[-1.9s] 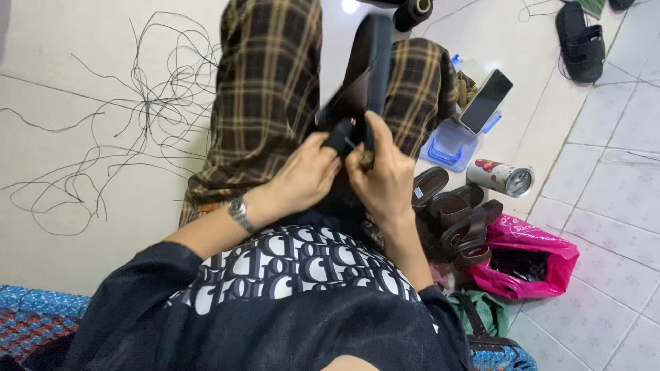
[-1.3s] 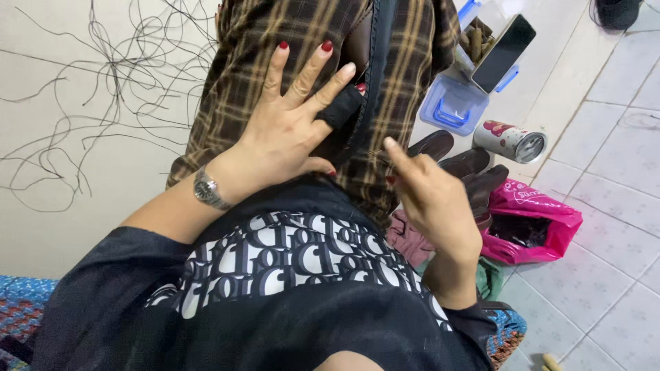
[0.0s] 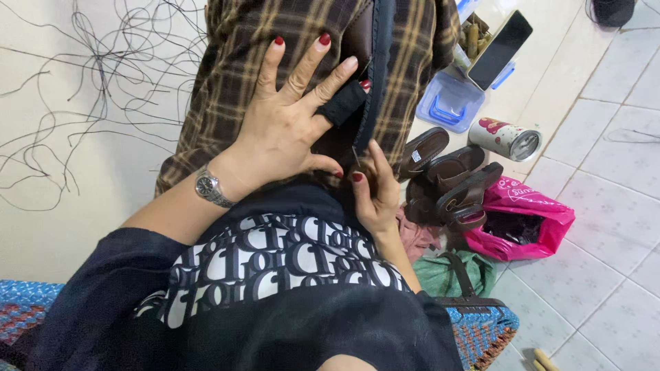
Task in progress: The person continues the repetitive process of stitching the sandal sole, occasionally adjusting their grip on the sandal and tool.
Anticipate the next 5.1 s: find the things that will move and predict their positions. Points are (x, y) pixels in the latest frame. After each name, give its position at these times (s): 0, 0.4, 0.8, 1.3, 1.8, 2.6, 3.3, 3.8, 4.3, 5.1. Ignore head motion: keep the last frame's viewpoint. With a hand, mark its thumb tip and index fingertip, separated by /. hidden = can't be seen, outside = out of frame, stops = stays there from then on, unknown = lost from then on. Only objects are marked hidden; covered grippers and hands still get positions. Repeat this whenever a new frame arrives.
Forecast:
wooden-handled stitching awl: (368, 176) (373, 173) (374, 173) (387, 167) (385, 166) (440, 153) (383, 171) (369, 170) (375, 173) (372, 167)
left hand: (337, 176)/(367, 86) (334, 174)/(355, 92) (337, 172)/(332, 113) (336, 172)/(344, 104) (338, 171)/(321, 122) (338, 169)/(346, 101) (338, 170)/(351, 94) (337, 173)/(359, 89) (338, 168)/(351, 91) (344, 169)/(358, 86)
right hand: (358, 176)/(375, 145) (364, 175)/(360, 165) (376, 174)/(360, 169) (387, 169)/(368, 156) (377, 171)/(374, 159) (428, 143)/(426, 155) (372, 175)/(365, 151) (354, 165)/(379, 143) (361, 173)/(376, 162) (355, 159)/(369, 155)

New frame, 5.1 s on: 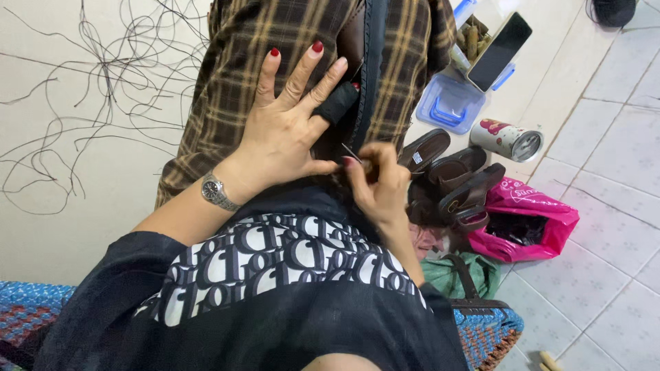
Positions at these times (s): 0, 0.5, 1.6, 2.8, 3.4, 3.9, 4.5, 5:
wooden-handled stitching awl: (367, 167) (367, 176) (420, 161) (460, 167) (410, 161) (463, 167) (377, 176) (373, 174)
left hand: (341, 170)/(352, 88) (339, 175)/(320, 123) (352, 149)/(312, 134) (358, 160)/(352, 122) (343, 168)/(328, 126) (342, 167)/(306, 156) (330, 173)/(310, 153) (332, 171)/(313, 152)
right hand: (351, 160)/(364, 156) (345, 175)/(370, 164) (405, 147)/(406, 138) (445, 174)/(442, 178) (392, 152)/(397, 146) (440, 157)/(443, 162) (369, 178)/(355, 156) (368, 175)/(353, 152)

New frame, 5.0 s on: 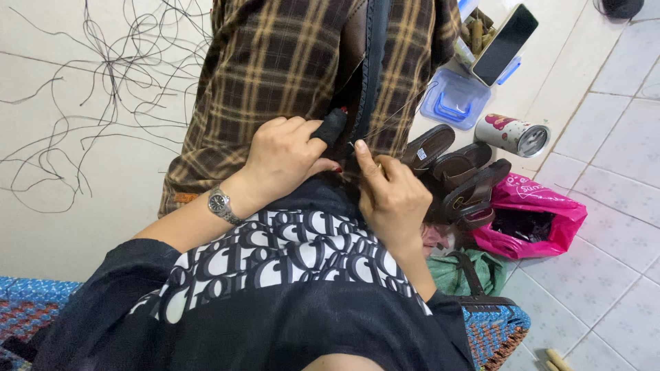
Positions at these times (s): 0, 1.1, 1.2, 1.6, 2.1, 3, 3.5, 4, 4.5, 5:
left hand: (336, 165)/(316, 146) (335, 165)/(316, 147) (335, 164)/(316, 146) (337, 166)/(317, 148) (337, 165)/(318, 146) (336, 165)/(319, 147) (336, 160)/(319, 144) (338, 162)/(319, 145) (341, 153)/(330, 144) (341, 145)/(338, 141)
right hand: (372, 168)/(357, 145) (369, 172)/(359, 149) (365, 169)/(359, 147) (348, 158)/(373, 141) (369, 166)/(365, 159) (357, 156)/(361, 151) (369, 174)/(369, 159) (367, 161)/(364, 150) (379, 161)/(375, 145) (359, 173)/(355, 153)

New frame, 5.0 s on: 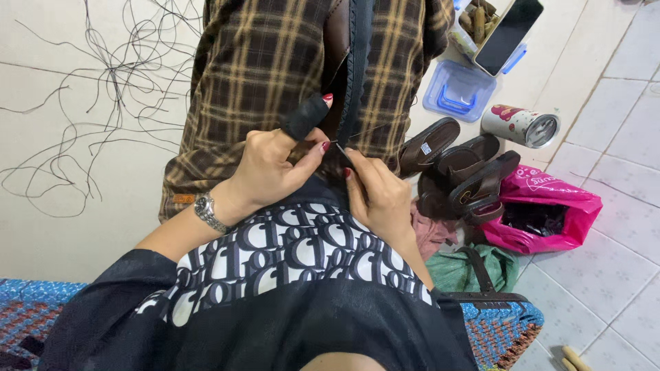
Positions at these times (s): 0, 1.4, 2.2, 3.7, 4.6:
wooden-handled stitching awl: (358, 168) (355, 169) (412, 161) (469, 114) (368, 166)
black stitching thread: (356, 135) hidden hidden hidden (332, 143)
left hand: (326, 144)/(322, 139) (327, 161)/(319, 138) (347, 158)/(328, 105) (330, 154)/(306, 134) (308, 139)/(305, 124)
right hand: (348, 172)/(343, 152) (338, 158)/(356, 149) (387, 153)/(389, 153) (515, 77)/(515, 78) (357, 168)/(357, 154)

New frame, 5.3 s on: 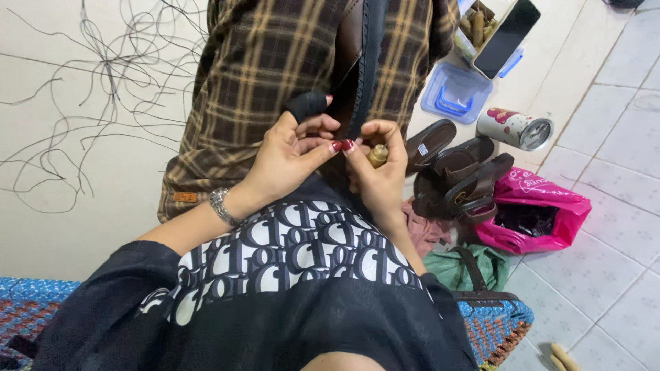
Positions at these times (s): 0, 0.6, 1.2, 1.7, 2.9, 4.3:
brown sandal with black sole: (362, 68) (361, 65) (360, 64) (359, 70) (359, 70) (350, 58)
wooden-handled stitching awl: (376, 156) (375, 152) (374, 149) (367, 171) (391, 171) (421, 156)
black stitching thread: (342, 145) (339, 143) (338, 142) (381, 119) (382, 123) (357, 127)
left hand: (338, 147)/(328, 104) (336, 145)/(329, 107) (336, 143)/(328, 112) (340, 152)/(333, 113) (345, 153)/(336, 116) (335, 129)/(324, 109)
right hand: (348, 142)/(366, 129) (345, 137)/(367, 128) (345, 135)/(366, 126) (362, 175)/(359, 144) (380, 163)/(386, 135) (403, 134)/(413, 123)

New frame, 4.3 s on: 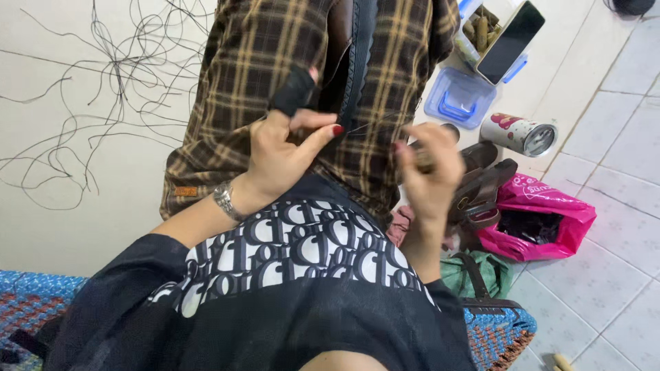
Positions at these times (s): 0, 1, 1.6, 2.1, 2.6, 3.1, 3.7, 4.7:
brown sandal with black sole: (353, 62) (362, 68) (366, 71) (381, 78) (381, 78) (375, 79) (375, 76) (365, 85)
wooden-handled stitching awl: (422, 159) (402, 171) (470, 150) (388, 164) (391, 160) (378, 157) (382, 154) (403, 151)
left hand: (338, 131)/(327, 111) (337, 155)/(321, 119) (337, 165)/(311, 143) (341, 164)/(326, 150) (344, 164)/(326, 149) (339, 156)/(329, 151) (338, 158)/(328, 147) (340, 164)/(336, 125)
right hand: (405, 137)/(415, 127) (373, 161)/(374, 164) (445, 130)/(448, 128) (355, 152)/(381, 136) (367, 146)/(381, 136) (347, 139)/(375, 129) (349, 142)/(377, 129) (380, 140)/(385, 131)

